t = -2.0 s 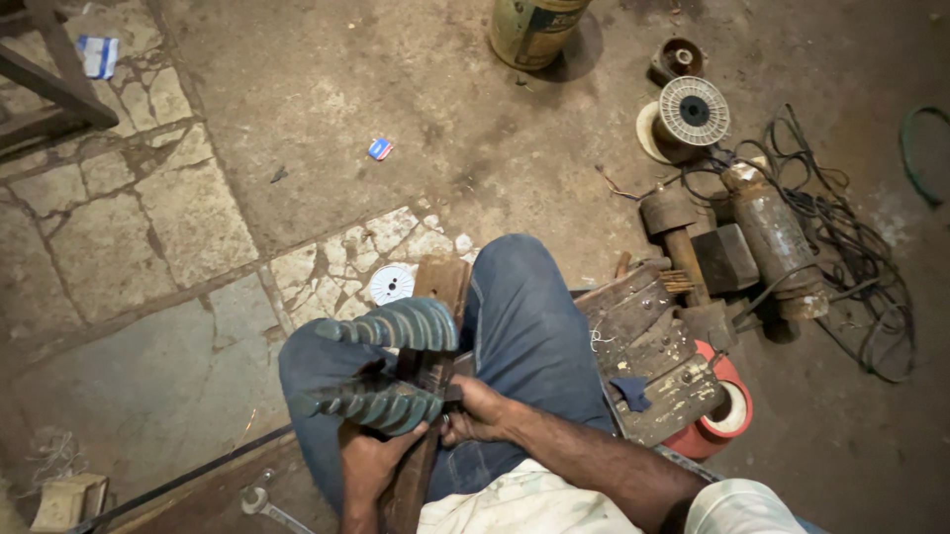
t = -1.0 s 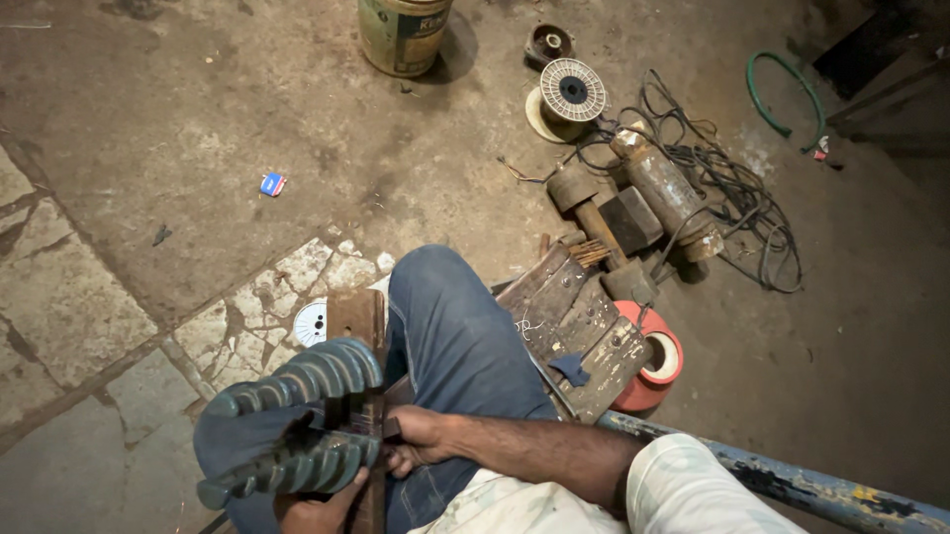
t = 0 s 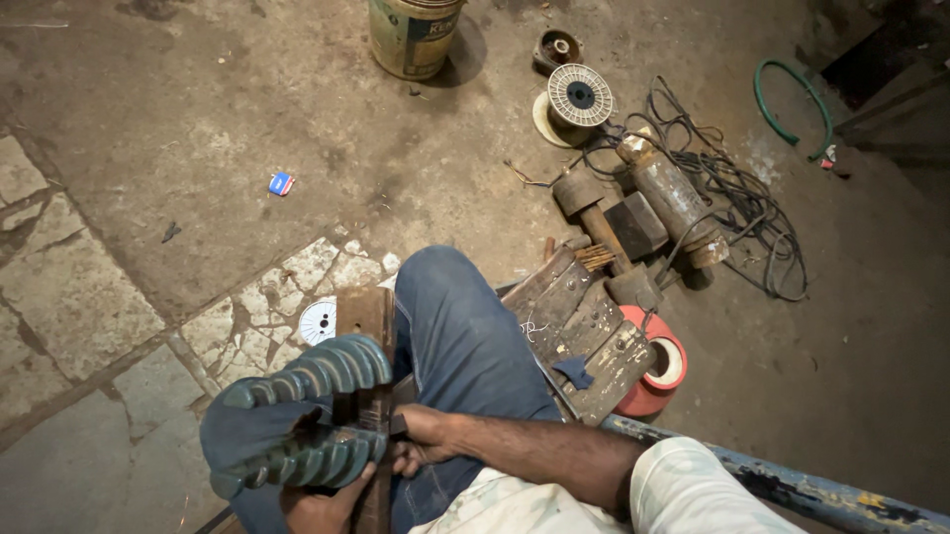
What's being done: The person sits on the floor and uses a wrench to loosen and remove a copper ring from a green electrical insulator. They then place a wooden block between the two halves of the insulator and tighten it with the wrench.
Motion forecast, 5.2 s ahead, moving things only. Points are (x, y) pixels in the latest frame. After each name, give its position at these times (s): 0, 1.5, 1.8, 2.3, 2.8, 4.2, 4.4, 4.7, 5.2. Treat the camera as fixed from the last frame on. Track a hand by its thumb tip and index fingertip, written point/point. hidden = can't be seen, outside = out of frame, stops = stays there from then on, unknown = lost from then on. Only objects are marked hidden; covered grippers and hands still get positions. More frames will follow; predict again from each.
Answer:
green stepped cone pair on wooden bar: (346, 415) (345, 415) (345, 415) (347, 414) (345, 414) (337, 411) (340, 422) (362, 424) (361, 434)
left hand: (375, 466)/(339, 439) (375, 465)/(340, 441) (374, 468)/(350, 447) (375, 468)/(340, 442) (372, 466)/(355, 450) (383, 433)/(360, 407) (375, 470)/(352, 442) (388, 482)/(354, 460) (386, 489)/(350, 464)
right hand: (371, 432)/(373, 449) (373, 438)/(375, 448) (369, 439)/(373, 448) (368, 439)/(372, 447) (365, 441)/(371, 447) (359, 443)/(370, 447) (365, 427)/(360, 442) (383, 444)/(395, 456) (385, 451)/(393, 459)

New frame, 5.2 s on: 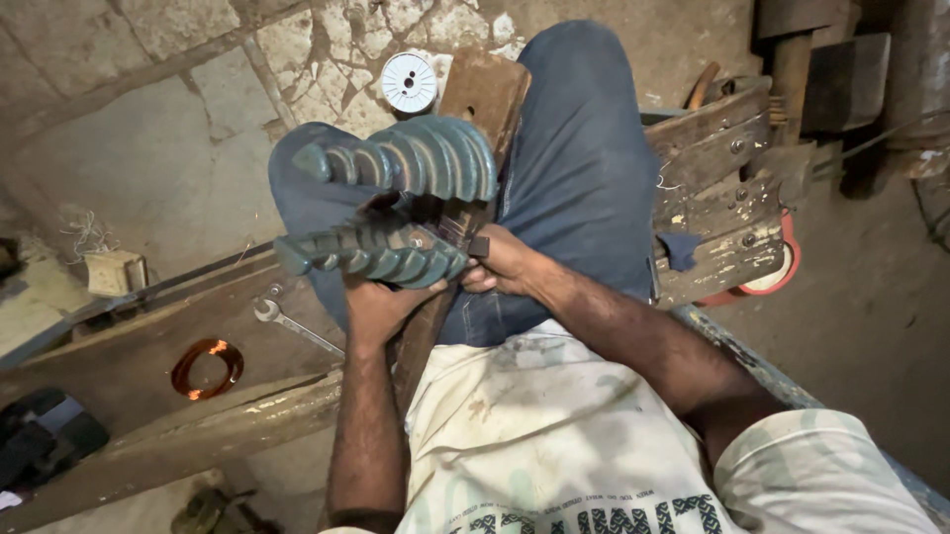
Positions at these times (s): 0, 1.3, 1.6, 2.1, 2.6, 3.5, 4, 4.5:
green stepped cone pair on wooden bar: (430, 220) (428, 227) (413, 232) (405, 221) (411, 218) (413, 215) (413, 213) (429, 226)
left hand: (443, 282)/(414, 247) (397, 208)/(425, 175) (379, 224)/(406, 198) (349, 256)/(371, 232) (334, 248)/(354, 224) (351, 238)/(368, 216) (351, 237)/(366, 216) (375, 232)/(393, 211)
right hand: (449, 243)/(454, 254) (446, 241)/(434, 254) (438, 230)/(415, 234) (425, 207)/(405, 226) (417, 215)/(397, 222) (421, 200)/(393, 216) (410, 192)/(386, 201) (439, 265)/(420, 249)

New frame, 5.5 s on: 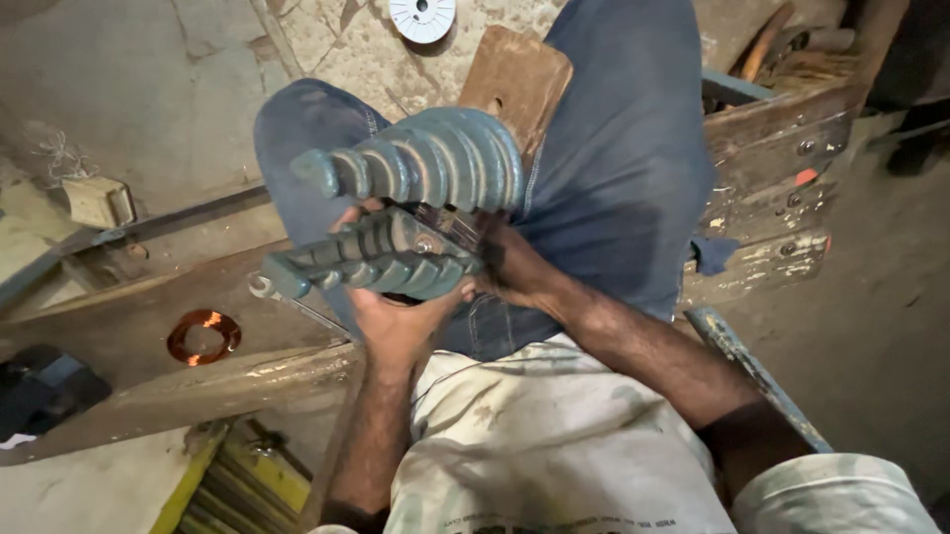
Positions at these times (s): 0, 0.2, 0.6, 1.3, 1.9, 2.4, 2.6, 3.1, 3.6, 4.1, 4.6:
green stepped cone pair on wooden bar: (438, 220) (440, 224) (437, 226) (437, 227) (436, 227) (437, 224) (431, 222) (445, 221) (491, 210) (535, 223) (541, 227)
offset ring spanner: hidden hidden hidden hidden hidden hidden hidden hidden (664, 218) (738, 91) (698, 110)
left hand: (473, 281)/(359, 210) (472, 289)/(365, 207) (463, 292)/(365, 211) (459, 294)/(380, 230) (460, 292)/(367, 218) (467, 306)/(354, 244) (460, 311)/(375, 268) (459, 324)/(396, 253) (480, 316)/(414, 211) (517, 311)/(449, 202) (318, 270)/(286, 277)
right hand: (462, 241)/(444, 221) (457, 245)/(436, 241) (454, 254)/(439, 251) (455, 254)/(438, 250) (452, 257)/(439, 255) (463, 268)/(442, 239) (457, 275)/(451, 231) (688, 228)/(678, 213) (666, 246)/(678, 235) (688, 152)/(719, 118) (642, 152)/(674, 116)

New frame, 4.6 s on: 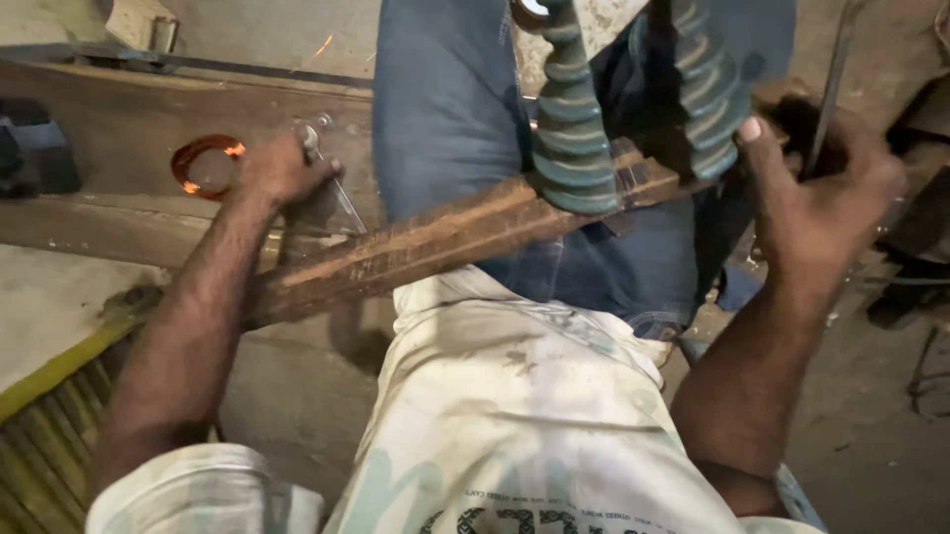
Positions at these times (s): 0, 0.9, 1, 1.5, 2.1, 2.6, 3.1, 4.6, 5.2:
green stepped cone pair on wooden bar: (609, 178) (598, 164) (601, 162) (623, 157) (650, 134) (637, 136) (647, 134) (639, 119) (638, 120)
silver open-ended wrench: (334, 181) (213, 61) (295, 79) (810, 2) (692, 134) (698, 161) (677, 177) (705, 142) (726, 123)
offset ring spanner: (831, 89) (785, 92) (781, 92) (759, 93) (738, 94) (724, 92) (733, 88) (752, 83) (788, 97)
left hand: (347, 163)/(310, 157) (195, 64)/(211, 52) (233, 33)/(266, 30) (751, 55)/(714, 57) (656, 156)/(675, 121) (666, 191)/(696, 137) (638, 191)/(667, 150) (648, 158)/(592, 133) (651, 143)/(594, 133)
right hand: (748, 126)/(790, 103) (723, 130)/(763, 111) (722, 129)/(763, 113) (714, 134)/(766, 110) (701, 142)/(746, 133) (691, 143)/(730, 145) (699, 139)/(747, 127) (705, 124)/(747, 127) (768, 97)/(765, 115)

